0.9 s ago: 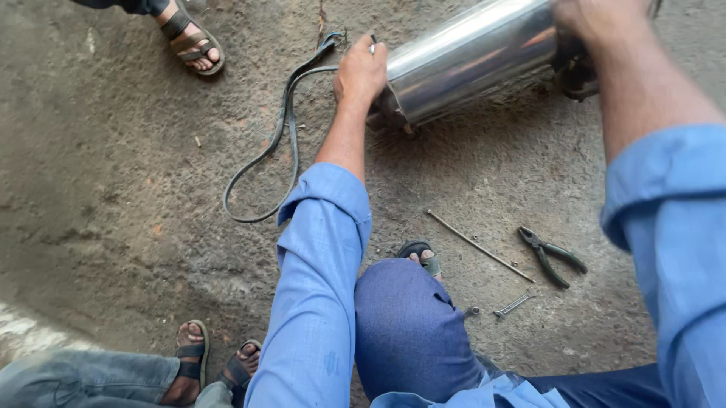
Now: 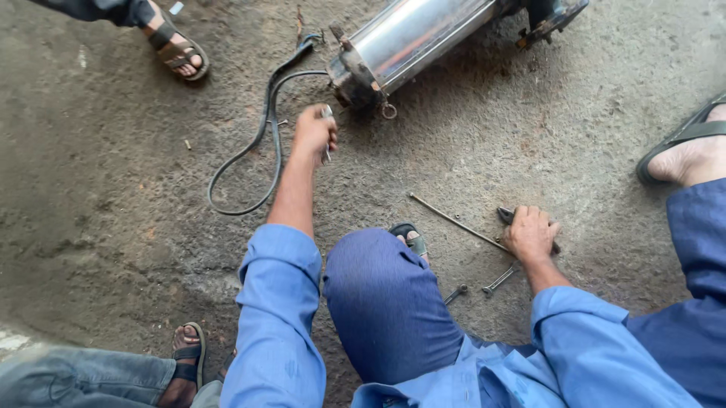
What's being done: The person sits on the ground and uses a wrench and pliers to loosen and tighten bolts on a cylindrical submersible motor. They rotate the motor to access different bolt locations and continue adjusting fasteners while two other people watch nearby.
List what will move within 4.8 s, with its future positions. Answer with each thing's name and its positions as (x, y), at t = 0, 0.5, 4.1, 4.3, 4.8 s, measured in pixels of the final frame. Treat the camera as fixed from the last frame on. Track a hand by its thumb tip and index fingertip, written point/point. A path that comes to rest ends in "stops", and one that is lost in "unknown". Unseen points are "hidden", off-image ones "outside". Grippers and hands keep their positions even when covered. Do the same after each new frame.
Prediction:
cylindrical steel submersible motor: (437, 32) (437, 32) (457, 3) stops
dark-handled pliers: (524, 228) (485, 205) stops
left hand: (336, 122)/(334, 105) (322, 116)/(329, 118) outside stops
right hand: (505, 225)/(518, 210) (508, 146)/(523, 132) unknown

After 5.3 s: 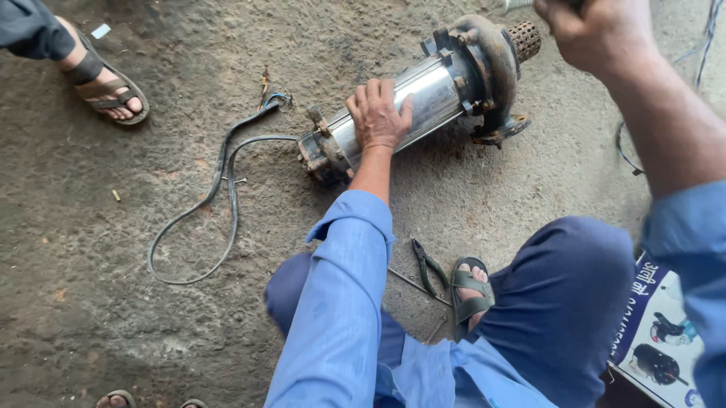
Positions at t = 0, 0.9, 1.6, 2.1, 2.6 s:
silver open-ended wrench: (522, 3) (491, 5) (487, 14) hidden hidden
dark-handled pliers: (428, 265) (428, 265) (428, 265) (428, 265) (425, 249)
left hand: (410, 96)/(391, 85) (435, 115)/(412, 75) (440, 104)/(422, 69) (400, 247)/(393, 251) (440, 247)/(423, 254)
right hand: (557, 12)/(553, 17) outside (480, 5)/outside unknown

